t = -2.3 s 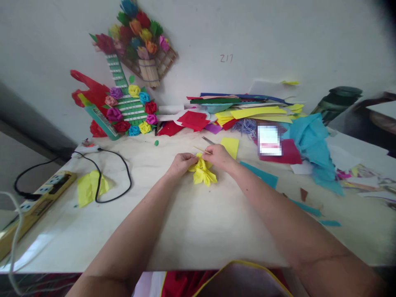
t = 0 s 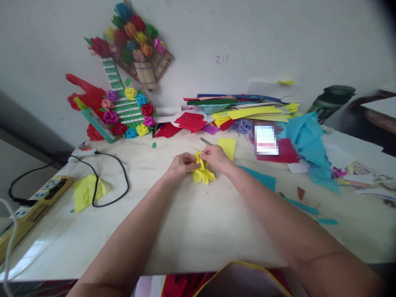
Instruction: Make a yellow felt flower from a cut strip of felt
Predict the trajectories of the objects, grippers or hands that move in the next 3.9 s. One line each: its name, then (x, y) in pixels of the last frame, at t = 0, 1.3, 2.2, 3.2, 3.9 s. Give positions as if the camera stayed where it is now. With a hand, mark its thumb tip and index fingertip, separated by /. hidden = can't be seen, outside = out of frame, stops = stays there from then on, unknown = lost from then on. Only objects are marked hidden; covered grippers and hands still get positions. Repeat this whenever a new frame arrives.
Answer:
yellow felt flower: (202, 170) (204, 172) (200, 172) (194, 173) (190, 172)
left hand: (200, 167)/(196, 162) (202, 165)/(199, 164) (196, 161)/(195, 162) (194, 162)/(196, 161) (192, 157)/(193, 161)
right hand: (201, 156)/(202, 158) (202, 159)/(203, 159) (200, 152)/(203, 161) (200, 158)/(194, 157) (198, 158)/(190, 154)

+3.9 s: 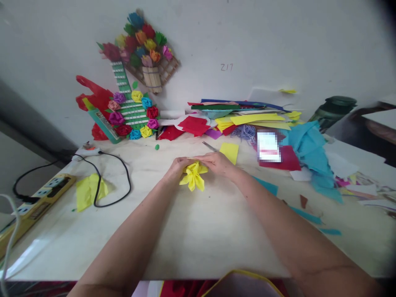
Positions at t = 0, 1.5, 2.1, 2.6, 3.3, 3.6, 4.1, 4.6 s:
thin wooden skewer: (202, 160) (204, 161) (205, 162) (206, 161) (214, 162) (217, 161) stops
right hand: (202, 162)/(193, 158) (200, 161)/(194, 160) (199, 162)/(195, 163) (199, 162)/(196, 162) (200, 163)/(197, 163) stops

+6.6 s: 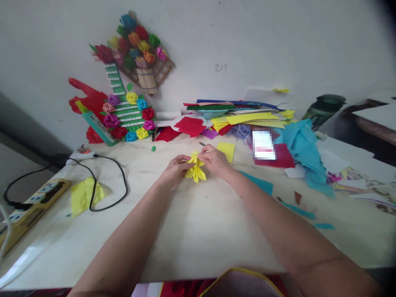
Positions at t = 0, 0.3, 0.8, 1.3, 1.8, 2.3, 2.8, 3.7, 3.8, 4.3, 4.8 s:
left hand: (194, 165)/(190, 161) (191, 164)/(190, 159) (192, 163)/(189, 158) (192, 163)/(190, 159) (188, 154)/(189, 160) (191, 159)/(189, 162) (190, 159)/(189, 159) (189, 159)/(191, 164) (189, 159)/(190, 164) (192, 163)/(193, 165) (192, 163)/(194, 166)

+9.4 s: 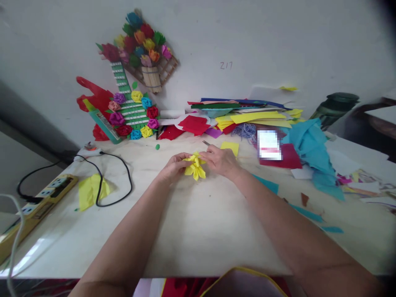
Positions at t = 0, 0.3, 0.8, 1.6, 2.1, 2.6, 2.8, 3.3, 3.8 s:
yellow felt flower: (196, 166) (195, 164) (196, 167) (198, 173) (198, 173) (197, 177) (195, 178) (194, 176) (194, 173)
thin wooden skewer: hidden (222, 152) (228, 149) (225, 151) (225, 150) (218, 156) (213, 159) hidden hidden
left hand: (193, 163)/(193, 158) (192, 163)/(192, 157) (192, 165)/(193, 160) (193, 168)/(197, 164) (192, 167)/(196, 164) (192, 167)/(198, 168) (191, 168)/(196, 167) (190, 165)/(196, 164) (193, 160)/(195, 163)
right hand: (204, 159)/(200, 155) (207, 158)/(203, 154) (212, 151)/(216, 156) (210, 154)/(216, 158) (210, 155)/(216, 159) (208, 159)/(205, 161) (206, 163)/(196, 161) (204, 165)/(192, 162) (205, 163)/(194, 159)

